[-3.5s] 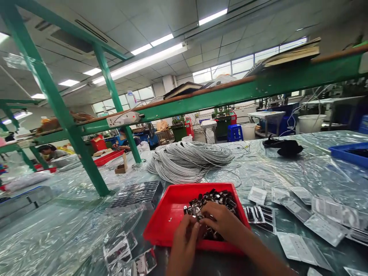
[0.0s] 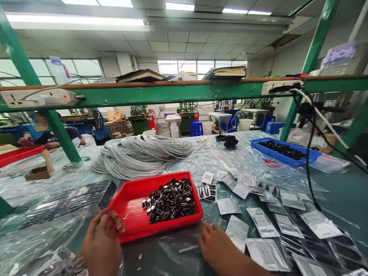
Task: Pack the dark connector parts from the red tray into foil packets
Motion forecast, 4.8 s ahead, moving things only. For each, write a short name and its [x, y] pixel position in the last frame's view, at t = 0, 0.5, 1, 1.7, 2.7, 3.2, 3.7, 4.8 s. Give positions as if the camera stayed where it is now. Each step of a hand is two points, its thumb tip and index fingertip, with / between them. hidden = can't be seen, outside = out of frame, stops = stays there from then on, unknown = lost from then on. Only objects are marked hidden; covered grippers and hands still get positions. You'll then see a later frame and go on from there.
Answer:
wooden stick: [191, 248] [220, 240] [218, 213] [237, 243] [228, 220] [226, 222] [227, 226] [227, 217]
foil packet with connectors: [236, 232] [219, 251] [219, 270] [218, 271] [219, 271] [219, 272] [218, 271] [209, 257]
left hand: [109, 217]/[110, 209] [187, 240]/[184, 231] outside/[208, 256] outside/[211, 268] [227, 275]/[214, 257] outside/[214, 257] outside/[213, 262] [222, 275]/[203, 246]
right hand: [203, 244]/[200, 246] [231, 249]/[228, 237] [207, 217]/[212, 237] [217, 247]/[234, 274] [208, 229]/[222, 248] [207, 228]/[221, 249] [214, 236]/[230, 255] [224, 228]/[235, 235]

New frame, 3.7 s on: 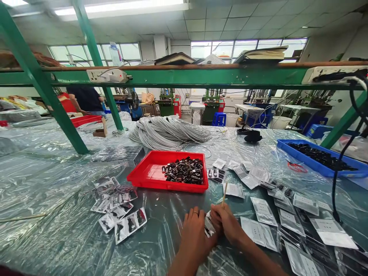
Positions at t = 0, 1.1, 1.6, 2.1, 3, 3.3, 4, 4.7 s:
wooden stick: [224, 196] [227, 193] hidden hidden hidden hidden [210, 177] [210, 177]
foil packet with connectors: [210, 225] [205, 212] [181, 172] [178, 178] [175, 178] [175, 180] [172, 177] [174, 166]
left hand: [215, 230]/[207, 219] [212, 227]/[202, 206] [176, 163]/[179, 168] [172, 168]/[174, 170] [172, 168]/[173, 174] [170, 167]/[172, 173] [169, 165]/[171, 173] [169, 165]/[170, 168]
right hand: [212, 201]/[222, 217] [223, 200]/[230, 208] [184, 165]/[182, 166] [180, 162]/[179, 166] [176, 171]/[174, 172] [180, 171]/[173, 172] [178, 161]/[178, 166] [176, 160]/[176, 168]

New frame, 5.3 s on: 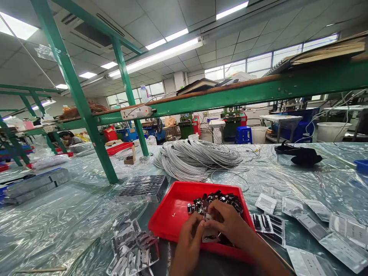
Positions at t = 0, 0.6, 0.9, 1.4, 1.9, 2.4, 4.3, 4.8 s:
wooden stick: [281, 258] [281, 258] [281, 258] [281, 258] [281, 258] [281, 258] [276, 249] outside
foil packet with connectors: [209, 227] [199, 209] [202, 205] [202, 202] [198, 208] [202, 216] hidden hidden
left hand: [206, 222]/[207, 229] [193, 210]/[196, 216] [198, 214]/[201, 224] [200, 215]/[203, 221] [197, 217]/[199, 223] [204, 223]/[205, 231] [178, 211]/[178, 207] [273, 261]/[277, 247]
right hand: [203, 220]/[209, 219] [211, 206]/[211, 209] [206, 206]/[211, 220] [207, 205]/[207, 219] [202, 208]/[201, 225] [202, 221]/[208, 225] [285, 257]/[276, 250] unknown

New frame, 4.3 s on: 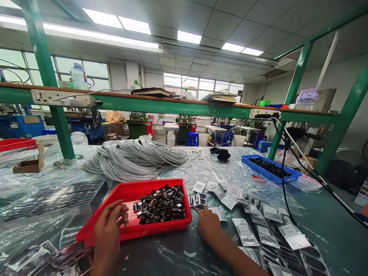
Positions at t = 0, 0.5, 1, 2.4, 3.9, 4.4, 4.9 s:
wooden stick: [198, 211] [221, 225] [267, 255] [204, 253] [210, 251] [197, 228] [199, 243]
foil packet with connectors: [219, 214] [219, 214] [200, 262] outside outside outside outside
left hand: [123, 206]/[124, 203] [196, 218]/[199, 210] outside/[199, 254] outside outside outside/[183, 271] outside/[182, 275]

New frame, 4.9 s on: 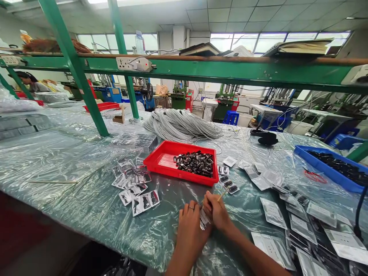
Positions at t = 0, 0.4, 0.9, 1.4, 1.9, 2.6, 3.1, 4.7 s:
wooden stick: [221, 197] [226, 192] [208, 193] stops
foil packet with connectors: [205, 219] [198, 214] [186, 168] [182, 165] [183, 167] [183, 156] [183, 161] [170, 149]
left hand: [207, 223]/[203, 210] [203, 223]/[195, 206] [186, 159]/[186, 164] [182, 155]/[183, 161] [183, 157]/[182, 163] [180, 156]/[182, 159] [181, 158]/[182, 163] [170, 154]/[168, 153]
right hand: [207, 192]/[211, 212] [221, 195]/[227, 200] [189, 158]/[187, 161] [181, 159]/[182, 159] [188, 157]/[186, 158] [186, 153]/[184, 155] [180, 160]/[182, 158] unknown

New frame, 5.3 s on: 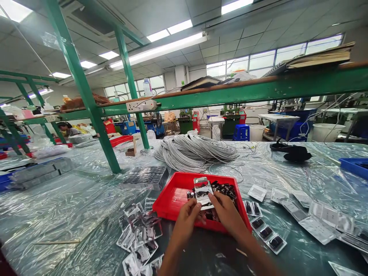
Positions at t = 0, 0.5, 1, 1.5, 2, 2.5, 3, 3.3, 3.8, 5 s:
wooden stick: [242, 252] [242, 252] [242, 252] [242, 252] [242, 252] [242, 252] [242, 252] [266, 267] [246, 261] [248, 260]
foil packet with connectors: [204, 193] [207, 190] [200, 194] [199, 198] [200, 203] [146, 199] hidden hidden hidden hidden
foil packet with connectors: [267, 234] [267, 234] [267, 234] [267, 234] [267, 234] [267, 234] outside outside outside outside
left hand: [202, 203]/[205, 206] [201, 202]/[203, 208] [196, 203]/[199, 208] [197, 204]/[196, 211] [201, 207]/[199, 214] [149, 196]/[151, 199] [181, 200]/[183, 198] outside/[214, 256] outside outside
right hand: [207, 193]/[210, 206] [210, 192]/[209, 205] [204, 197]/[204, 211] [202, 199]/[202, 210] [205, 205]/[206, 210] [251, 212]/[250, 205] [267, 273]/[250, 261] outside [226, 260]/outside [222, 259]/outside

